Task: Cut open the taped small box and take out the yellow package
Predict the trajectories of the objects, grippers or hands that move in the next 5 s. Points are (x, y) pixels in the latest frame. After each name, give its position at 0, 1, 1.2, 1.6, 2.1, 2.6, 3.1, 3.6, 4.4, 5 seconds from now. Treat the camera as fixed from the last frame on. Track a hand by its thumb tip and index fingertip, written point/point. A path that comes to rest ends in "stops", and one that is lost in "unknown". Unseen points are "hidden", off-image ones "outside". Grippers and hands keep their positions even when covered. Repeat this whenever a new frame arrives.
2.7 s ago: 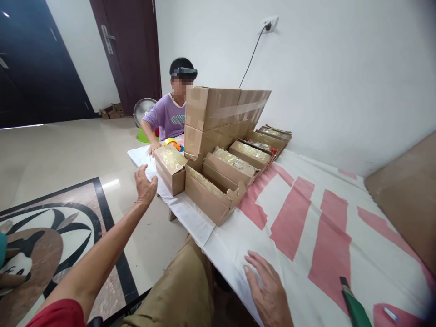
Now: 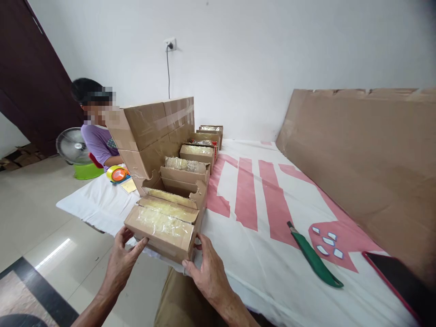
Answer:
small taped cardboard box: (163, 230) (180, 195) (180, 199) (255, 252) (245, 246) (257, 247) (255, 248) (249, 251) stops
green utility knife: (315, 259) (315, 259) (315, 259) (315, 259) (315, 259) (304, 248) (292, 233) (246, 227) (254, 229) (256, 231)
open cardboard box with torn flaps: (174, 193) (185, 167) (186, 180) stops
left hand: (147, 234)/(134, 223) (168, 197)/(158, 191) (168, 202)/(158, 195) (213, 269)/(206, 244) (215, 262)/(201, 240) (218, 216)/(218, 204) (215, 217)/(216, 206) (214, 218)/(216, 206) (212, 222)/(215, 208) (212, 223)/(216, 209)
right hand: (190, 262)/(195, 235) (197, 213)/(199, 200) (200, 216)/(200, 203) (288, 284)/(280, 265) (303, 292)/(291, 257) (310, 259)/(305, 252) (305, 242)/(289, 229) (256, 231)/(244, 226) (265, 232)/(260, 233) (265, 237)/(267, 236)

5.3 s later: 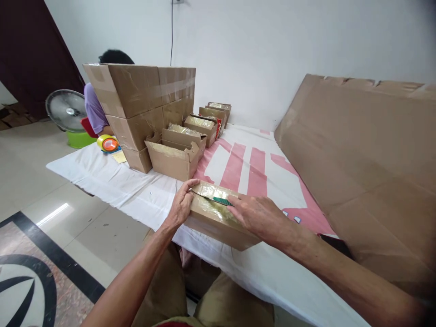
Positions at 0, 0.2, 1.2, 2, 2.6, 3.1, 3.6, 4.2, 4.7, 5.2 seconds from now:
small taped cardboard box: (220, 220) (221, 218) (225, 215) (226, 216) (223, 221) (223, 220) (225, 218) (223, 227) (229, 217) (229, 217)
green utility knife: (222, 201) (230, 202) (268, 215) (272, 246) (284, 258) stops
yellow snack package: hidden hidden hidden hidden (227, 209) (227, 209) (227, 209) (226, 192) (238, 197) (197, 180)
left hand: (192, 193)/(198, 181) (193, 193)/(199, 181) (192, 194)/(197, 182) (192, 200)/(191, 192) (185, 216)/(183, 217) (183, 217)/(184, 219) (181, 218)/(185, 218) (180, 219)/(186, 213) (178, 208)/(175, 184) (157, 188)/(162, 162)
right hand: (231, 207)/(234, 206) (236, 207)/(239, 208) (276, 218)/(275, 220) (273, 250)/(270, 241) (249, 208)/(243, 196) (241, 190)/(238, 194) (241, 182)/(236, 186) (236, 191)/(234, 174) (251, 189)/(246, 166) (237, 184)/(227, 159)

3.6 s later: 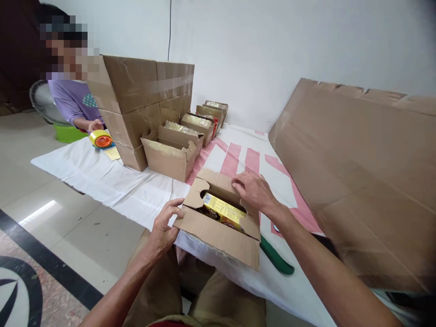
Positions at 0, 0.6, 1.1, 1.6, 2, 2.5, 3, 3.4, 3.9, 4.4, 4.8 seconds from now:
small taped cardboard box: (221, 219) (219, 228) (225, 217) stops
yellow snack package: (223, 210) (224, 194) (238, 201) (196, 184) (144, 157) (153, 174) (165, 169) (165, 167) (164, 169) (163, 163) (163, 163)
left hand: (177, 219)/(181, 219) (176, 220)/(183, 214) (175, 210)/(172, 184) (156, 191)/(159, 163) (114, 168)/(116, 157) (144, 176)/(142, 175) (158, 174)/(155, 170) (158, 172)/(154, 169) (156, 171)/(153, 169) (171, 206)/(172, 191) (200, 211)/(195, 180)
right hand: (237, 183)/(232, 186) (233, 193)/(231, 175) (250, 192)/(245, 169) (239, 189)/(227, 161) (167, 168)/(178, 141) (166, 179)/(172, 167) (175, 181)/(179, 177) (175, 179)/(179, 174) (171, 187)/(178, 176) (245, 271)/(232, 254) (259, 258)/(279, 219)

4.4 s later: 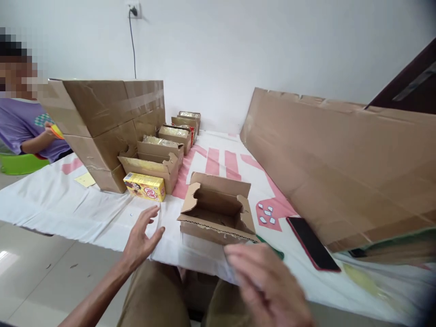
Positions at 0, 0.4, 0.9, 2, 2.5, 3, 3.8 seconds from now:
small taped cardboard box: (216, 213) (216, 213) (221, 217) (137, 210) (139, 203) (135, 202) (135, 203)
left hand: (161, 225)/(160, 209) (192, 223)/(181, 193) (194, 208)/(184, 190) (98, 214)/(81, 206) (117, 215)/(99, 210) (131, 219)/(111, 210) (137, 221)/(119, 211)
right hand: (243, 273)/(229, 261) (253, 254)/(261, 212) (249, 222)/(254, 184) (162, 210)/(164, 183) (168, 220)/(172, 197) (163, 232)/(164, 210) (167, 229)/(162, 221)

